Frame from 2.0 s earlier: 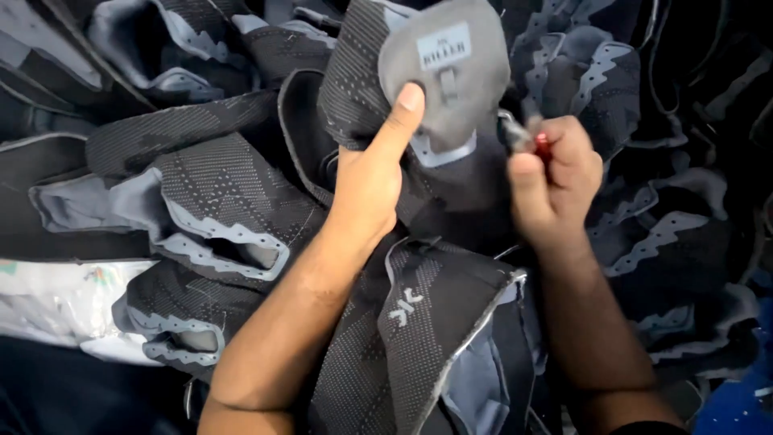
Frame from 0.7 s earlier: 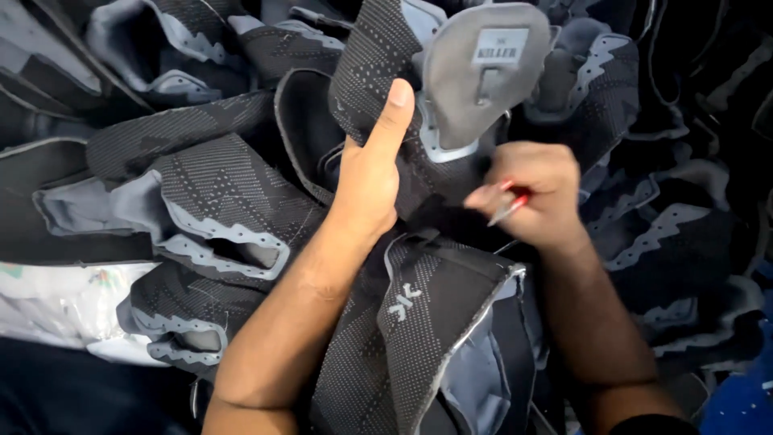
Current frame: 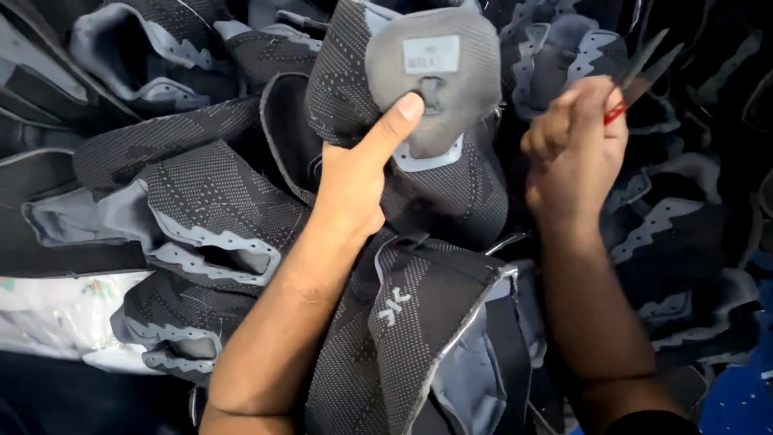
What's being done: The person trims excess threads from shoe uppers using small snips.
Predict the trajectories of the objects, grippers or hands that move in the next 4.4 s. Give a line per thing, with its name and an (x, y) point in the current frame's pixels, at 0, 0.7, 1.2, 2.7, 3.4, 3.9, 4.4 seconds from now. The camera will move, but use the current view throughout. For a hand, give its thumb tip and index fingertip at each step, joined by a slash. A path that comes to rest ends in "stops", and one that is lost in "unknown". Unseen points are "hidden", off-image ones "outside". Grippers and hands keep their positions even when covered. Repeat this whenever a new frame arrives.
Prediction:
red-handled thread snips: (626, 97) (630, 112) (527, 124) (513, 142) (518, 124) (506, 145) (507, 150)
black and grey knit shoe upper: (411, 115) (413, 118) (414, 110) (417, 113) (436, 95) (415, 106) (427, 98)
left hand: (418, 113)/(411, 71) (419, 109)/(414, 69) (428, 113)/(425, 75) (440, 130)/(441, 93) (459, 150)/(458, 105) (423, 116)/(425, 78) (440, 129)/(442, 100)
right hand: (591, 92)/(565, 106) (579, 131)/(572, 126) (514, 134)/(539, 128) (483, 156)/(515, 141) (507, 136)/(528, 146) (475, 154)/(510, 151) (482, 158)/(509, 154)

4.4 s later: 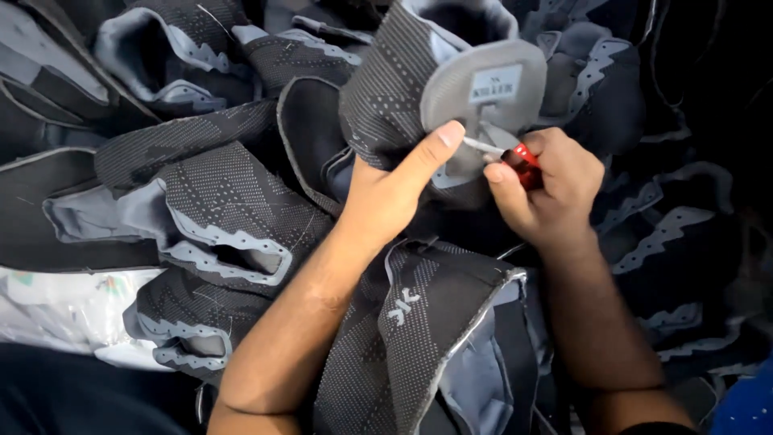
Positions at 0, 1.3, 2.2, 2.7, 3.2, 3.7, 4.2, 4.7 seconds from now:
red-handled thread snips: (512, 153) (526, 144) (686, 136) (618, 137) (559, 138) (502, 129) (498, 143) (493, 146)
black and grey knit shoe upper: (435, 103) (453, 104) (583, 105) (531, 94) (411, 84) stops
left hand: (446, 134)/(449, 104) (433, 151)/(458, 124) (415, 200)/(514, 188) (435, 133)/(429, 114) (397, 111)/(388, 70) (410, 116)/(403, 85) (401, 115)/(401, 89) (402, 115)/(405, 87)
right hand: (488, 162)/(515, 157) (501, 133)/(501, 134) (614, 165)/(605, 102) (632, 138)/(572, 109) (539, 115)/(535, 96) (483, 137)/(506, 137) (478, 150)/(501, 143) (480, 156)/(500, 150)

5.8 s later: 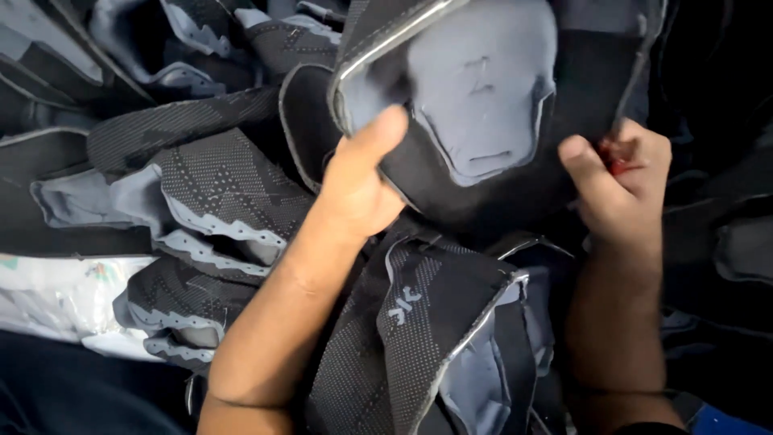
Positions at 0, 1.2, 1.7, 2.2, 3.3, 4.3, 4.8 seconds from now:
red-handled thread snips: (611, 157) (554, 128) (577, 117) (583, 123) (642, 140) (583, 126) (621, 100)
black and grey knit shoe upper: (489, 103) (508, 84) (495, 86) (506, 82) (439, 79) (474, 94) (387, 60)
left hand: (396, 115)/(431, 71) (444, 130)/(431, 98) (439, 107)/(434, 82) (451, 123)/(447, 100) (340, 57)/(398, 31) (449, 150)/(485, 73) (437, 107)/(390, 9)
right hand: (571, 149)/(594, 157) (519, 130)/(553, 132) (559, 136)/(560, 151) (561, 140)/(564, 149) (590, 131)/(571, 139) (557, 114)/(545, 115) (643, 108)/(591, 105)

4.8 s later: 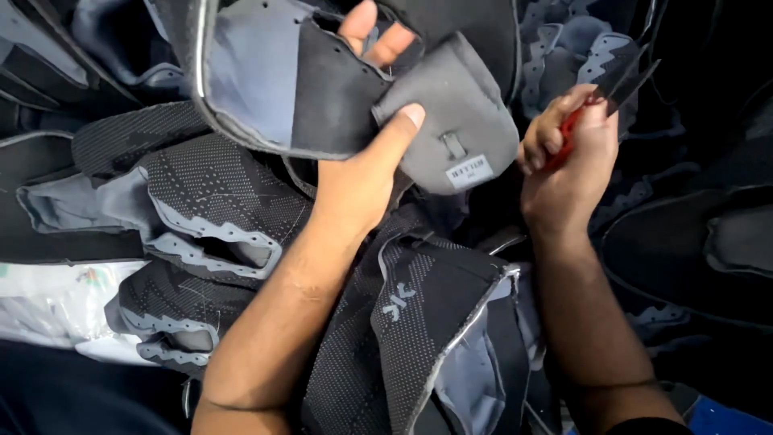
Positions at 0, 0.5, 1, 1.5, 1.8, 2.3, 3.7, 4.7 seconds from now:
red-handled thread snips: (592, 109) (577, 121) (581, 112) (585, 122) (588, 129) (593, 140) (560, 85) (600, 112)
black and grey knit shoe upper: (374, 79) (449, 78) (442, 67) (529, 87) (582, 195) (422, 334) stops
black and grey knit shoe upper: hidden hidden hidden outside outside outside outside (439, 100)
left hand: (419, 119)/(371, 30) (435, 143)/(421, 42) (399, 109)/(412, 39) (413, 128)/(429, 88) (552, 258)/(569, 178) outside outside (378, 136)/(403, 98)
right hand: (613, 115)/(566, 114) (544, 113)/(545, 93) (533, 109)/(527, 84) (640, 89)/(595, 74) (604, 101)/(566, 98) (583, 126)/(546, 127) (547, 80)/(510, 93) (548, 112)/(561, 60)

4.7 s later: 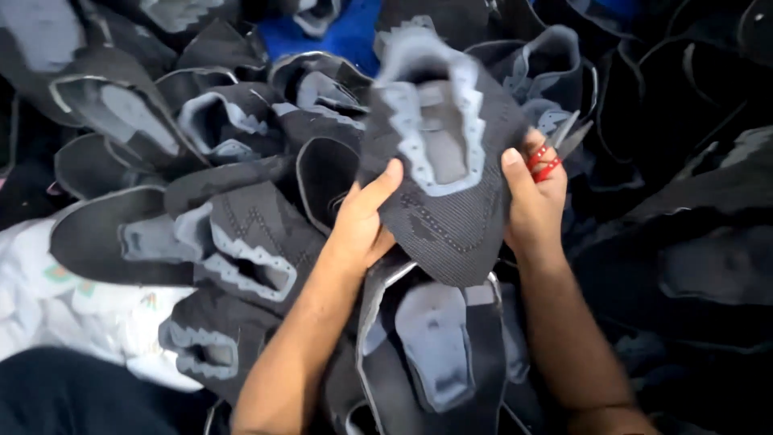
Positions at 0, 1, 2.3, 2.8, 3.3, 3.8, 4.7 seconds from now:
red-handled thread snips: (550, 153) (454, 199) (464, 180) (513, 165) (590, 232) (466, 210) (466, 195)
black and grey knit shoe upper: (441, 157) (427, 135) (420, 149) (399, 143) (522, 154) (413, 154) (408, 158)
left hand: (391, 167)/(410, 148) (394, 175)/(403, 163) (382, 170)/(391, 150) (374, 163)/(381, 144) (399, 178)/(417, 161) (394, 184)/(399, 162) (392, 177)/(383, 153)
right hand: (512, 155)/(516, 123) (438, 205)/(456, 202) (479, 181)/(483, 187) (484, 165)/(487, 141) (527, 199)/(565, 176) (449, 216)/(431, 201) (451, 199)/(470, 185)

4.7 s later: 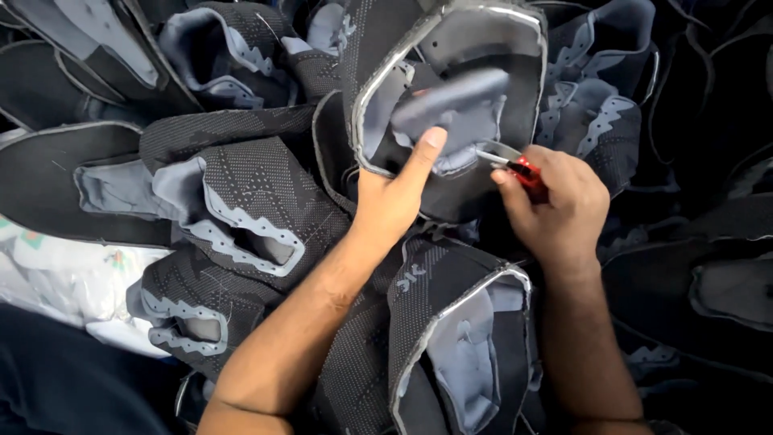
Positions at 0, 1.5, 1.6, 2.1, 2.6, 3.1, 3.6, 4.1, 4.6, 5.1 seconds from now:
red-handled thread snips: (519, 168) (514, 159) (508, 160) (534, 175) (562, 192) (532, 158) (507, 160) (518, 152) (525, 150) (520, 154)
black and grey knit shoe upper: (447, 109) (441, 103) (443, 104) (457, 113) (522, 118) (464, 116) (474, 119) (467, 115) (473, 123) (474, 118)
left hand: (437, 138)/(427, 102) (414, 121)/(419, 97) (417, 121)/(424, 99) (425, 125)/(426, 102) (468, 177)/(466, 144) (417, 115)/(431, 102) (432, 126)/(441, 118) (426, 130)/(431, 115) (432, 130)/(440, 119) (439, 151)/(419, 120)
right hand: (499, 171)/(527, 157) (514, 161)/(529, 164) (491, 168)/(513, 168) (531, 169)/(526, 172) (521, 169)/(529, 166) (506, 170)/(520, 149) (477, 166)/(515, 171) (496, 157)/(525, 168) (508, 167)/(524, 181) (488, 155)/(525, 167)

